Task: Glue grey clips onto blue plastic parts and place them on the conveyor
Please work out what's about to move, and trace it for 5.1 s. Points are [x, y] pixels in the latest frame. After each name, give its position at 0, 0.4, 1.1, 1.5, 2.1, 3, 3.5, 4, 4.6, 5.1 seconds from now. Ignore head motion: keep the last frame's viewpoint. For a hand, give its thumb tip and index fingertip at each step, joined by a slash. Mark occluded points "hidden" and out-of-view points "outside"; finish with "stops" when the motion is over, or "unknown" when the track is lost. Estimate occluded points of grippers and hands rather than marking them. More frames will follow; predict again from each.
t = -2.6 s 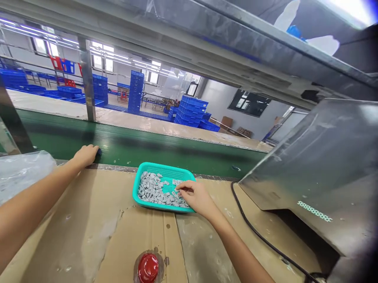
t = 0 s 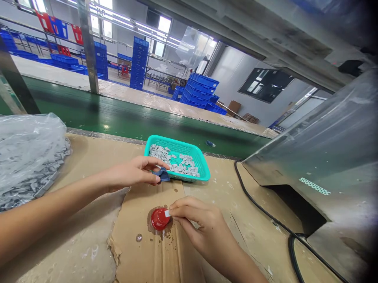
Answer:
blue plastic part with white tip: [162, 175] [163, 178] [163, 183] [160, 183] [155, 160] [107, 128] stops
blue plastic part with white tip: [210, 144] [210, 144] [210, 144] [210, 144] [210, 144] [174, 135] [152, 118] [134, 156] [141, 161] [147, 181]
small grey clip: [168, 213] [168, 213] [173, 177] [167, 181] [158, 153] hidden hidden hidden hidden hidden
small grey clip: hidden hidden hidden hidden hidden [175, 157] [175, 155] [176, 180] [166, 213] [168, 212]
left hand: [163, 179]/[171, 169] [169, 174]/[174, 170] [172, 190]/[169, 192] [171, 191]/[166, 198] [160, 156]/[165, 152] [175, 134]/[176, 131] [152, 118]/[155, 119] [143, 155]/[149, 148] [147, 160]/[153, 147] [152, 181]/[151, 171]
right hand: [179, 210]/[167, 215] [180, 211]/[169, 217] [181, 180]/[176, 180] [177, 182]/[167, 184] [190, 162]/[186, 150] [183, 160]/[176, 159] [182, 158]/[179, 158] [181, 183]/[180, 182] [172, 212]/[167, 216] [174, 211]/[170, 214]

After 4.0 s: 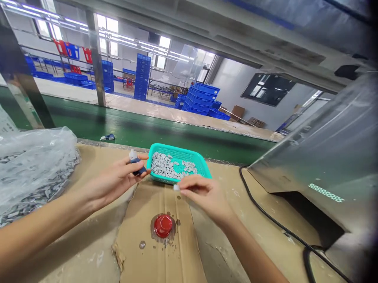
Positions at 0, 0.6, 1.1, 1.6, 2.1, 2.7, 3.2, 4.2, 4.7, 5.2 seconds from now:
blue plastic part with white tip: [136, 164] [143, 169] [148, 187] [149, 197] [150, 204] [154, 186] [146, 175] [146, 122] stops
small grey clip: [177, 187] [168, 220] [169, 218] [171, 215] [161, 202] [160, 187] hidden hidden hidden hidden
left hand: [145, 164]/[151, 157] [148, 168]/[154, 156] [153, 188]/[153, 178] [154, 201]/[159, 182] [154, 207]/[162, 187] [160, 185]/[161, 180] [150, 171]/[160, 168] [172, 175]/[180, 177] [177, 186]/[179, 190] [174, 203]/[182, 201]
right hand: [181, 190]/[181, 189] [174, 219]/[169, 224] [175, 218]/[171, 221] [177, 215]/[173, 217] [167, 203]/[164, 202] [164, 198]/[161, 192] [188, 165]/[193, 147] [195, 174]/[205, 173] [195, 193]/[198, 190] [198, 194]/[198, 189]

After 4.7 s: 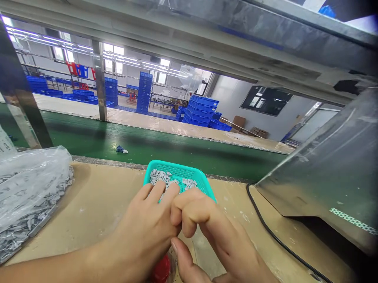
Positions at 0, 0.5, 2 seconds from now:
left hand: [172, 218]/[174, 222] [169, 240]/[177, 239] [178, 227]/[176, 242]

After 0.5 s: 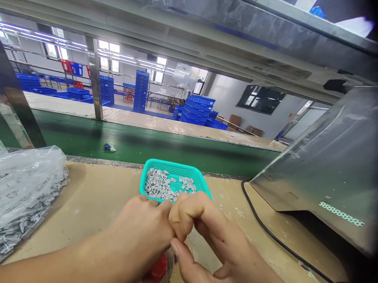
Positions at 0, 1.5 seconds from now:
left hand: [165, 238]/[174, 237] [174, 224]/[171, 239]

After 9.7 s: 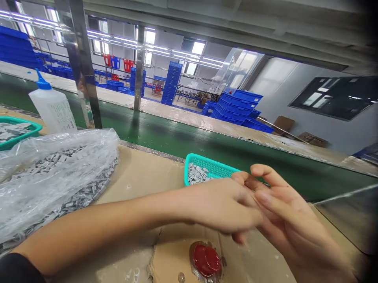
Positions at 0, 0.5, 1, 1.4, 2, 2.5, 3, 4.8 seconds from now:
left hand: [256, 218]/[281, 244] [227, 195]/[233, 196] [243, 208]/[252, 207] [246, 216]/[253, 214] [261, 229]/[272, 241] unknown
right hand: [256, 193]/[254, 178] [195, 146]/[206, 169] [226, 135]/[217, 160] [229, 143]/[225, 168] unknown

